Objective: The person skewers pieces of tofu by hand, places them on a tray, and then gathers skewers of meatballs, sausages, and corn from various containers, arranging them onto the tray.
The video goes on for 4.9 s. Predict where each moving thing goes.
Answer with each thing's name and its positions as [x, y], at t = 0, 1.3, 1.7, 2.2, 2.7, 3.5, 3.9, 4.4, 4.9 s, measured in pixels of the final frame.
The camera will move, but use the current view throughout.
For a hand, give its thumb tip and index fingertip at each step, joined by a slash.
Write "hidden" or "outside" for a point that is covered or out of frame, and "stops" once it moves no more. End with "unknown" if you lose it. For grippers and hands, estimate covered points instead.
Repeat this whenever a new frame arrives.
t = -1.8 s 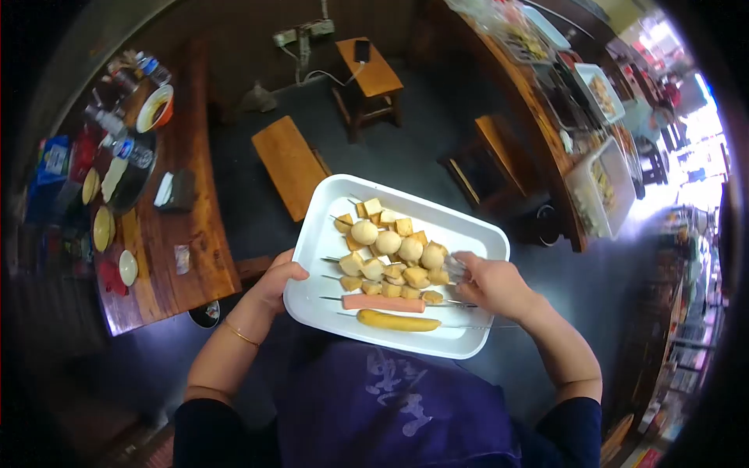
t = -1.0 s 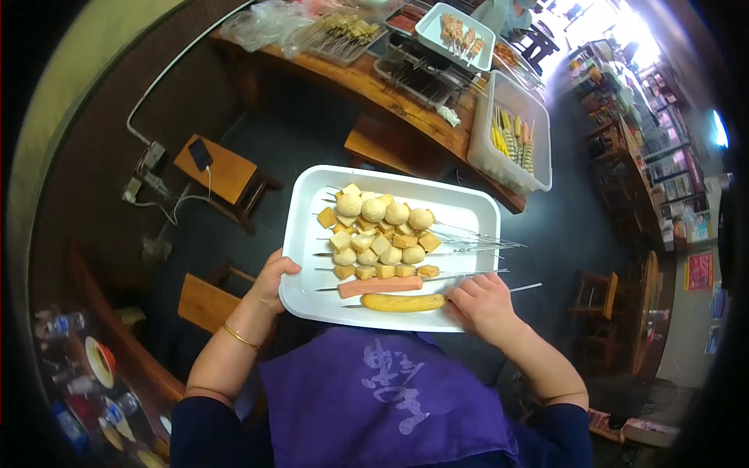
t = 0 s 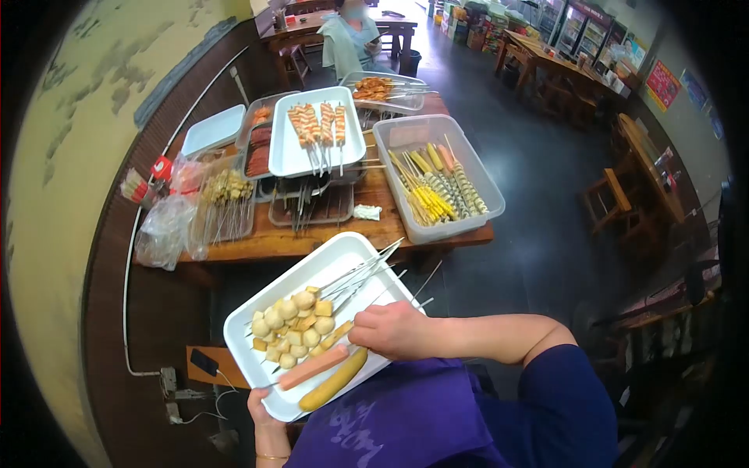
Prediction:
white tray of tofu and meatball skewers: [324, 325] [306, 147] [313, 123] [312, 122] [302, 113] [304, 117] [306, 119] stops
meatball skewer: [283, 311] [283, 311] [283, 311] [283, 311] [283, 311] [306, 98] stops
meatball skewer: [301, 343] [301, 343] [301, 343] [301, 343] [301, 343] [301, 343] [298, 131] [285, 79] [295, 87]
left hand: [267, 394]/[274, 363] [238, 212]/[252, 199] [251, 144]/[263, 140] [260, 140]/[265, 135] [247, 147]/[233, 140] [261, 167]/[254, 150] [264, 165]/[257, 151] stops
right hand: [371, 339]/[368, 337] [384, 121]/[376, 116] [392, 127]/[390, 120] [374, 123]/[377, 118] [343, 93]/[342, 90] [344, 99]/[342, 99] [338, 114]/[337, 114] [334, 89]/[335, 88] [335, 92]/[335, 88]

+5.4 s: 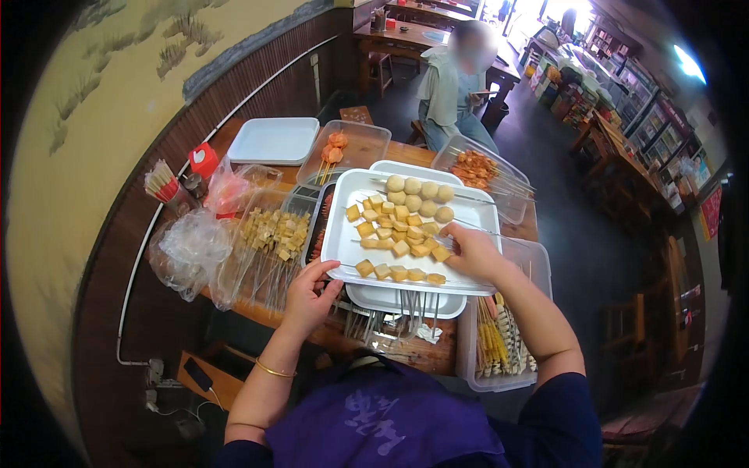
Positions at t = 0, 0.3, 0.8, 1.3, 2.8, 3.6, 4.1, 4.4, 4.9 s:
meatball skewer: [420, 206] [420, 206] [420, 206] [411, 215] [435, 223] stops
bunch of tofu skewers: [397, 232] [406, 245] stops
spiral gluten skewer: hidden hidden hidden hidden [530, 336] [528, 329] [529, 325] [534, 328] [531, 315]
left hand: [339, 283]/[337, 265] [340, 284]/[338, 266] [339, 287]/[337, 266] [339, 287]/[337, 266] [309, 355]/[305, 347] [311, 363]/[309, 357] [319, 363]/[320, 357] [318, 365]/[317, 358] [316, 378]/[315, 372]
right hand: [448, 260]/[446, 236] [464, 264]/[456, 241] [463, 221]/[468, 214] [462, 218]/[457, 215] [514, 334]/[522, 330] [523, 334]/[534, 333] [526, 336]/[533, 333] [529, 318]/[538, 311] [526, 302]/[531, 297]

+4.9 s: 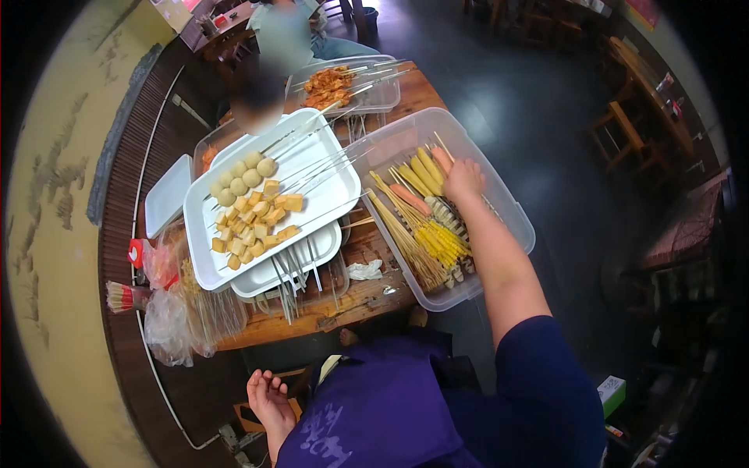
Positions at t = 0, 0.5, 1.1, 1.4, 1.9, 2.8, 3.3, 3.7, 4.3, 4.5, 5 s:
bunch of pink and yellow sausage skewers: [424, 174] [424, 174] [424, 174] [424, 174] [424, 174] [424, 174] [448, 198] [457, 196] [478, 204] [479, 203] [488, 198]
spiral gluten skewer: [470, 187] [465, 180] [474, 206] [479, 218] [476, 249] hidden hidden hidden hidden hidden hidden
left hand: [259, 378]/[257, 373] [256, 382]/[254, 376] [260, 372]/[258, 366] [265, 366]/[264, 360] [287, 347]/[286, 340] [273, 347]/[273, 341] [270, 354]/[270, 348] [272, 355]/[274, 347] [510, 446]/[605, 410] outside/[602, 434] [612, 404]/[681, 347]
right hand: [452, 178]/[457, 168] [446, 173]/[455, 166] [450, 180]/[450, 163] [463, 182]/[463, 161] [458, 183]/[454, 162] [451, 237]/[453, 235] [474, 242]/[486, 234] stops

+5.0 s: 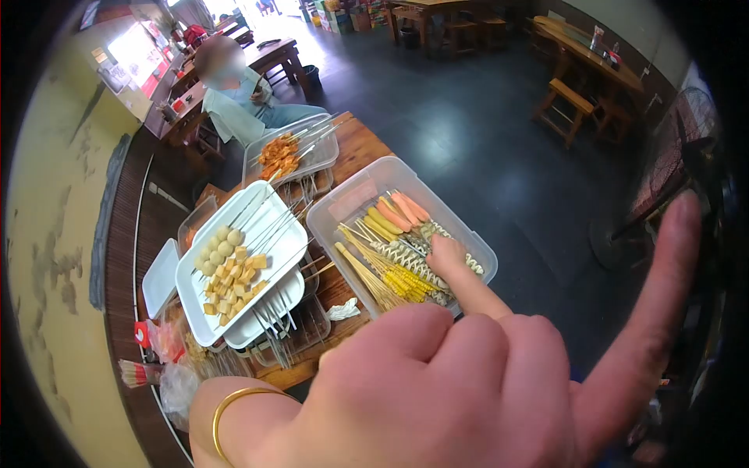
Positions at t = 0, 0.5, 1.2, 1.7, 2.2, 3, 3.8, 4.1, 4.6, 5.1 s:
bunch of pink and yellow sausage skewers: [396, 214] [396, 214] [388, 219] [383, 223] [384, 222] [382, 225] [380, 227] [383, 225] [389, 219] [393, 204]
left hand: [507, 352]/[566, 268] [510, 320]/[607, 190] [416, 352]/[339, 24] [385, 338]/[381, 309] [388, 348]/[379, 321] [383, 347]/[375, 316] [387, 346]/[377, 307] [185, 168]/[139, 26] unknown
right hand: [433, 256]/[436, 247] [432, 259]/[434, 251] [415, 257]/[421, 248] [427, 257]/[436, 247] [431, 247]/[430, 236] [435, 255]/[437, 229] [424, 262]/[428, 248] [423, 259]/[429, 246] [425, 254]/[429, 248] [419, 250]/[421, 251]

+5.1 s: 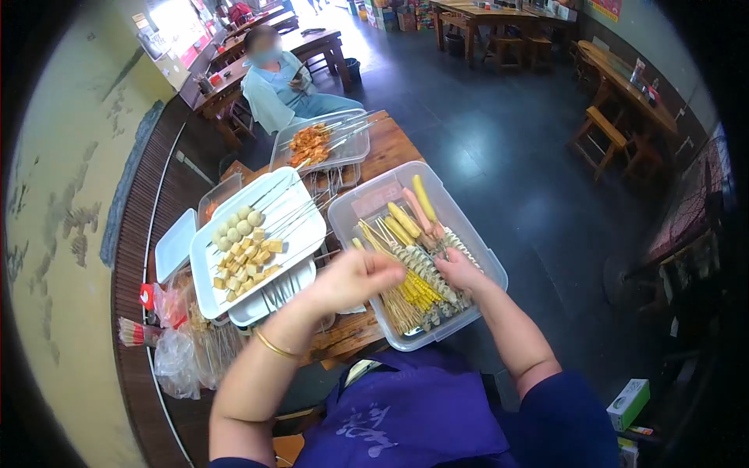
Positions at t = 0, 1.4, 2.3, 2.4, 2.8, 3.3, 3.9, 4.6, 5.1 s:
bunch of pink and yellow sausage skewers: [414, 211] [192, 327] [178, 334] [178, 332] [176, 342] [170, 341] [173, 343] [173, 328] [179, 311]
pair of yellow and brown sausage skewers: hidden [399, 226] [399, 226] [396, 223] [410, 230] [416, 230] [401, 229] [412, 167] [217, 276]
left hand: [402, 275]/[405, 271] [260, 357]/[267, 348] [233, 370]/[248, 363] [235, 368]/[246, 360] [231, 372]/[239, 361] [226, 368]/[231, 360] [230, 376]/[236, 367] [230, 355]/[230, 338] [237, 343]/[250, 333]
right hand: [433, 259]/[435, 261] [452, 276]/[455, 271] [422, 253]/[426, 257] [424, 254]/[425, 257] [454, 281]/[455, 288] [456, 291]/[458, 298] [433, 277]/[437, 283] [407, 270]/[401, 268] [250, 360]/[229, 345]

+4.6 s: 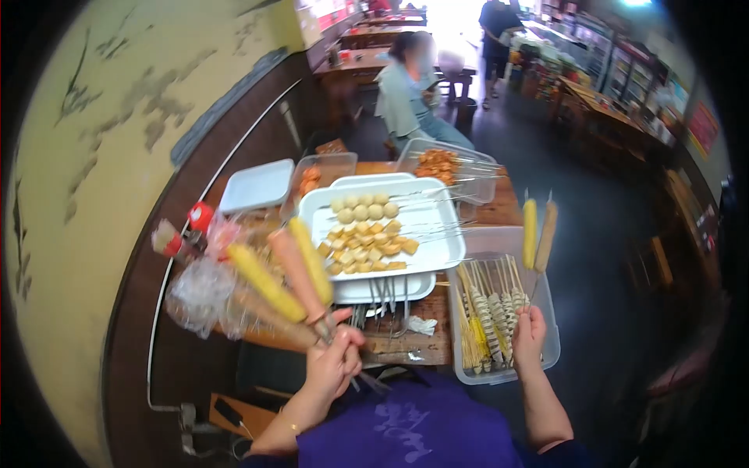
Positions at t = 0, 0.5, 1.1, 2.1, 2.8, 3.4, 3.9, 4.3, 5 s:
bunch of pink and yellow sausage skewers: [282, 275] [309, 262] [304, 284] [556, 211] [447, 234] [481, 302] [483, 287] [517, 274] [361, 171]
pair of yellow and brown sausage skewers: [538, 235] [335, 243] [314, 270] hidden hidden hidden hidden hidden hidden
empty white tray: [258, 186] [258, 186] [258, 186] [258, 186] [258, 186] [257, 185] [250, 182] [257, 155] [372, 231]
left hand: [344, 330]/[347, 313] [365, 322]/[374, 316] [359, 344]/[368, 348] [371, 351]/[375, 346] [249, 205]/[250, 204] [264, 206]/[263, 205] [242, 194]/[242, 197] [226, 174]/[237, 169] [325, 237]/[323, 212]
right hand: [518, 315]/[515, 312] [377, 345]/[368, 323] [357, 388]/[338, 365] [509, 312]/[505, 313] [393, 325]/[392, 328] [398, 370]/[399, 369] [403, 353]/[403, 355] [447, 345]/[445, 350] [371, 244]/[379, 246]

